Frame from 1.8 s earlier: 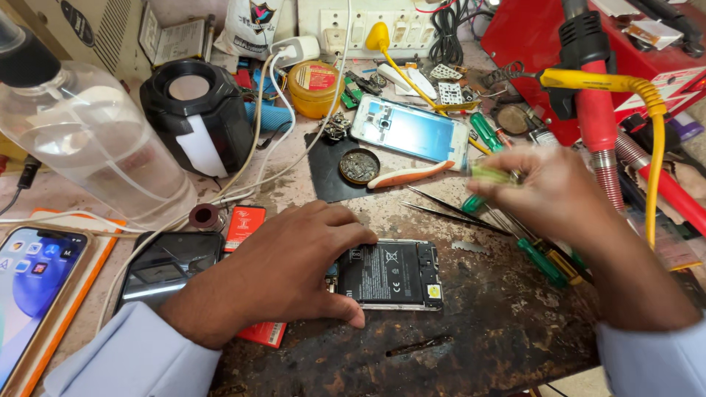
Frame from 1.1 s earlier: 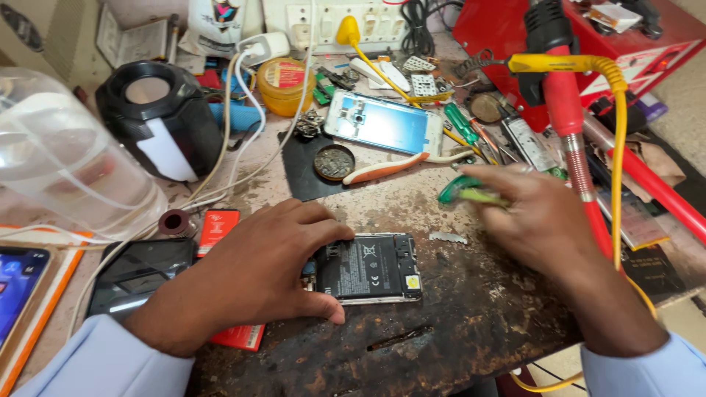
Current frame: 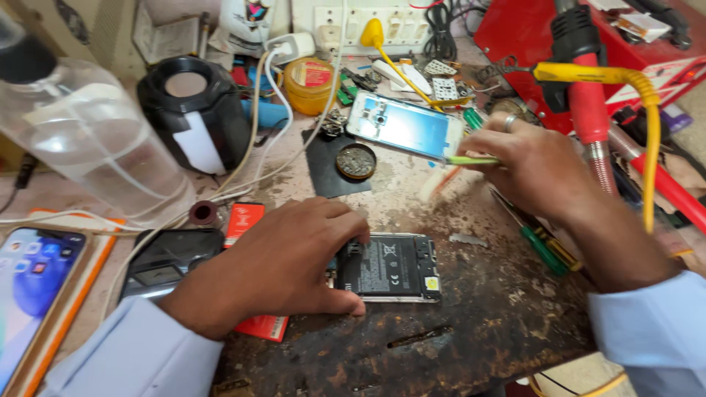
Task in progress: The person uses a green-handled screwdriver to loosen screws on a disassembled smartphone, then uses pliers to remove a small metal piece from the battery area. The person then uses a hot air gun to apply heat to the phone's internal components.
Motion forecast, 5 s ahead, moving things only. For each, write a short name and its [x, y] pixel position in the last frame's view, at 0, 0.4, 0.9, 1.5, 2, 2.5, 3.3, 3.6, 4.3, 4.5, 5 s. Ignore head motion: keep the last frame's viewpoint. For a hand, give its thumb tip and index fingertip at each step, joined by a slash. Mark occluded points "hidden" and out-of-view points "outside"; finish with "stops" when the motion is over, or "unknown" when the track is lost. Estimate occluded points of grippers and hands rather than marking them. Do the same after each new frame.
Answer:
lime green precision screwdriver: [474, 161] [413, 163] [431, 161] [450, 176] [437, 268] [500, 269] [485, 266] [483, 267] [486, 266] [481, 265] [500, 201]
opened smartphone with black battery: [375, 268] [363, 266] [363, 266] [363, 266] [378, 265] [357, 269] [357, 269] [357, 269] [357, 269] [357, 269] [375, 270]
white and blue phone frame: [405, 127] [405, 127] [405, 127] [405, 127] [405, 127] [405, 127] [450, 106] [391, 136] [358, 164] [362, 158] [383, 177]
orange and white toothbrush: [447, 179] [489, 168] [489, 168] [489, 168] [489, 168] [489, 168] [489, 168] [489, 168] [489, 168] [489, 168] [501, 163]
small round tin of screws: [355, 161] [355, 161] [407, 159] [424, 175] [431, 176] stops
left hand: [354, 313]/[361, 243] [305, 153]/[307, 153] [278, 180]/[275, 172] [266, 214]/[284, 196] [332, 322]/[347, 232] [376, 224]/[380, 189] [401, 117]/[417, 106] [346, 155]/[353, 146] [327, 201]/[331, 200] [340, 193]/[339, 190] [391, 325]/[386, 239]
right hand: [479, 171]/[465, 154] [393, 176]/[406, 147] [411, 176]/[431, 161] [426, 197]/[447, 156] [409, 313]/[424, 225] [470, 271]/[474, 242] [475, 267]/[472, 248] [473, 267]/[472, 249] [471, 269]/[471, 246] [468, 267]/[471, 249] [476, 203]/[497, 186]

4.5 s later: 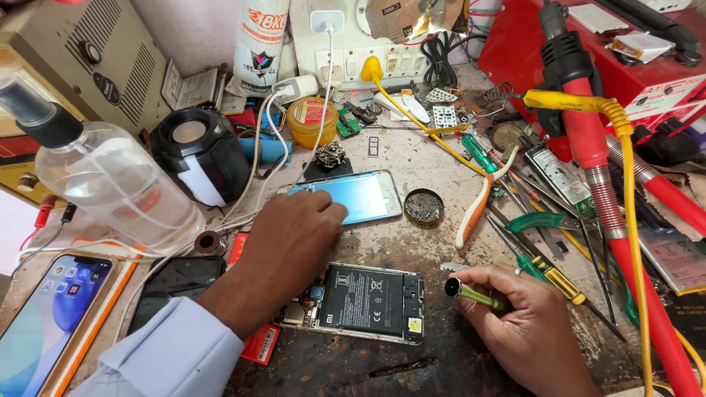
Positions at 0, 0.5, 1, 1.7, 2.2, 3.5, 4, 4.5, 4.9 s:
lime green precision screwdriver: [475, 296] [489, 231] [532, 206] [517, 238] [472, 322] [609, 235] [552, 260] [533, 183] [522, 200]
opened smartphone with black battery: [350, 301] [370, 301] [369, 299] [346, 218] [339, 212] [380, 297] stops
white and blue phone frame: [344, 198] [343, 219] stops
orange and white toothbrush: [483, 195] [495, 195] [488, 182] stops
green-handled pliers: [541, 221] [541, 221] [541, 221] [541, 221] [541, 221] [541, 221] [511, 245] [503, 250] [503, 250]
left hand: [331, 229]/[331, 226] [372, 358]/[370, 273] [370, 348]/[384, 268] [349, 263]/[342, 201] [343, 247]/[335, 192] [380, 343]/[389, 265] stops
right hand: [462, 298]/[465, 279] [464, 234]/[486, 216] [524, 212]/[539, 191] [508, 259]/[504, 237] [456, 345]/[460, 319] [578, 248]/[572, 238] [531, 263]/[543, 249] [527, 190]/[529, 178] [506, 213]/[519, 209]

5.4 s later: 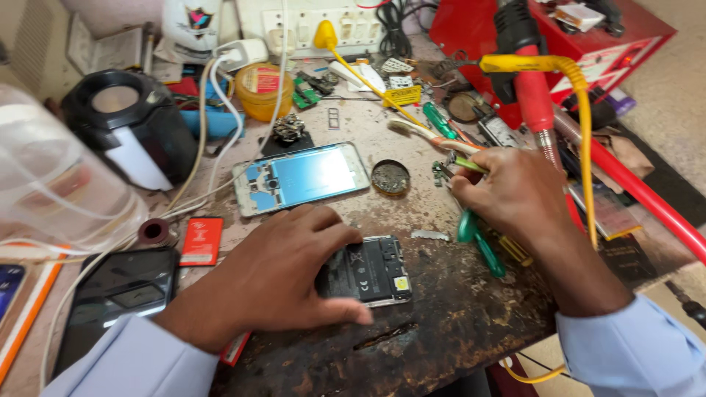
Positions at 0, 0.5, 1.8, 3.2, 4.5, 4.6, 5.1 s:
lime green precision screwdriver: [470, 165] [408, 246] [444, 202] [386, 199] [414, 186] [409, 188] [405, 189]
opened smartphone with black battery: [347, 273] [333, 283] [333, 283] [347, 285] [337, 278] [339, 282] [332, 274]
metal tweezers: [448, 173] [382, 221] [415, 211] hidden hidden hidden hidden
left hand: [366, 318]/[356, 240] [359, 232]/[365, 194] [358, 224]/[355, 218] [356, 284]/[327, 251] [362, 328]/[339, 254] [365, 332]/[350, 263] [367, 331]/[361, 275]
right hand: [459, 184]/[465, 176] [409, 250]/[394, 221] [434, 216]/[441, 198] [370, 223]/[406, 176] [396, 203]/[442, 153] [397, 205]/[439, 150] [394, 209]/[433, 152]

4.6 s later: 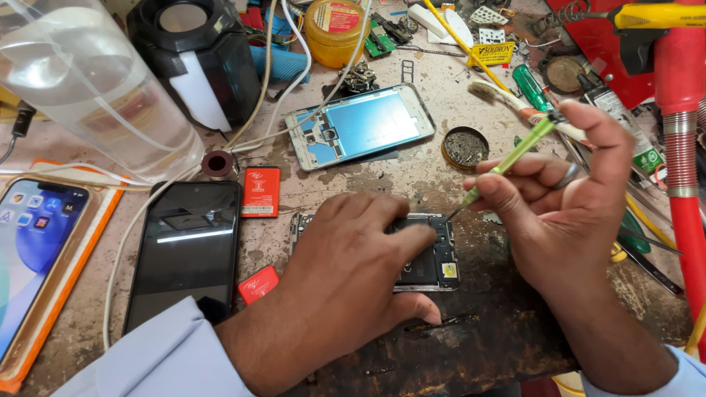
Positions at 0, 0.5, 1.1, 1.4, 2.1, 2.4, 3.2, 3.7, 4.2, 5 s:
lime green precision screwdriver: [507, 162] [501, 163] [498, 165] [496, 166] [491, 167] [489, 167] [473, 198] [481, 199] [473, 200] [467, 198]
opened smartphone with black battery: [404, 259] [396, 248] [376, 249] [377, 249] [374, 249] stops
left hand: [432, 321]/[423, 241] [434, 320]/[432, 256] [444, 326]/[439, 269] [451, 344]/[438, 264] [447, 350]/[433, 260] [447, 350]/[434, 259] [446, 351]/[432, 261] [451, 344]/[422, 275] [446, 358]/[437, 261] outside/[432, 265]
right hand: [487, 181]/[561, 119] [481, 185]/[549, 121] [477, 188]/[542, 124] [474, 188]/[536, 126] [471, 191]/[528, 126] [468, 189]/[525, 126] [453, 219]/[497, 163] [457, 224]/[508, 169] [457, 228]/[508, 176] [462, 224]/[509, 175]

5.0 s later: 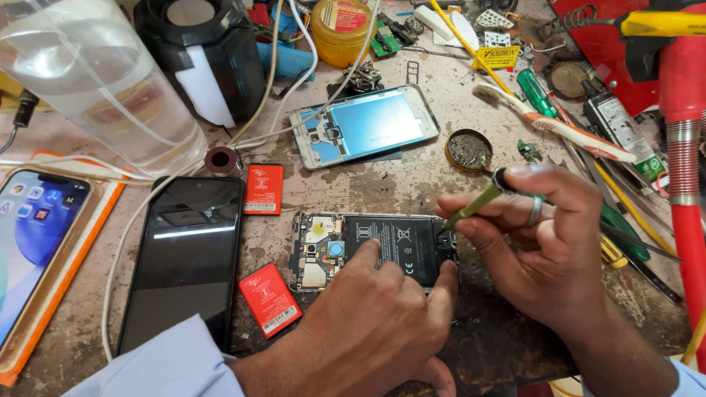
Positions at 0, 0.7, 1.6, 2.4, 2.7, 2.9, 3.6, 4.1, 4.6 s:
lime green precision screwdriver: [475, 203] [483, 208] [472, 154] [521, 172] [519, 176] [519, 176] [530, 197] [521, 203] [540, 242]
opened smartphone with black battery: [375, 251] [376, 252] [381, 257] [397, 267] [396, 267] [397, 266] [396, 265] stops
left hand: outside/[437, 269] outside/[440, 271] [434, 330]/[400, 294] [445, 260]/[430, 224] [443, 257]/[436, 233] [440, 254]/[436, 236] [444, 258]/[430, 249] [446, 262]/[428, 250] [433, 262]/[435, 244]
right hand: [470, 229]/[520, 181] [463, 233]/[524, 183] [448, 176]/[510, 115] [493, 194]/[590, 133] [492, 196]/[586, 134] [494, 196]/[588, 136] [496, 218]/[610, 179] [492, 231]/[598, 172] [508, 257]/[611, 214]

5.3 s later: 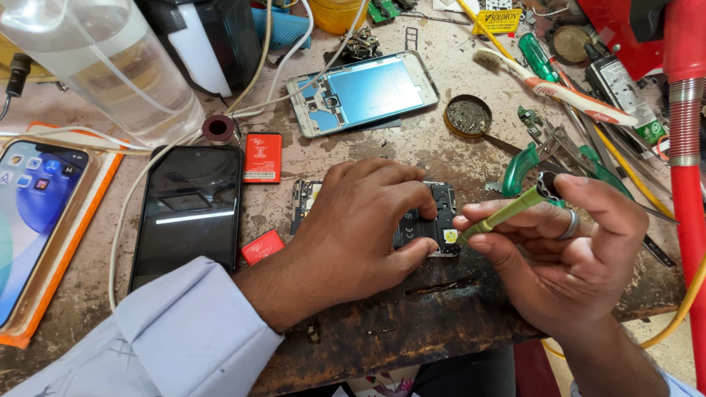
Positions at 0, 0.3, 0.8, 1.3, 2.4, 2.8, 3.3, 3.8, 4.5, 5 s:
lime green precision screwdriver: [503, 214] [500, 220] [496, 221] [494, 227] [480, 234] [503, 169] [492, 161] [473, 149] stops
opened smartphone with black battery: [397, 221] [396, 220] [398, 215] [398, 216] [393, 215] [411, 223] [439, 202] [457, 193] [462, 211] [464, 208]
left hand: [427, 251]/[423, 216] [427, 252]/[423, 216] [425, 250]/[451, 225] [426, 250]/[451, 222] [430, 253]/[450, 229] [431, 274]/[439, 186] [470, 260]/[476, 147] [465, 228]/[464, 158] [449, 218]/[454, 194] [444, 215]/[456, 183]
right hand: [486, 238]/[558, 188] [482, 247]/[551, 192] [490, 246]/[545, 200] [476, 248]/[520, 200] [457, 261]/[515, 230] [491, 195]/[510, 142] [512, 190]/[489, 166] [484, 227]/[519, 175] [470, 225]/[497, 182] [473, 230]/[504, 177]

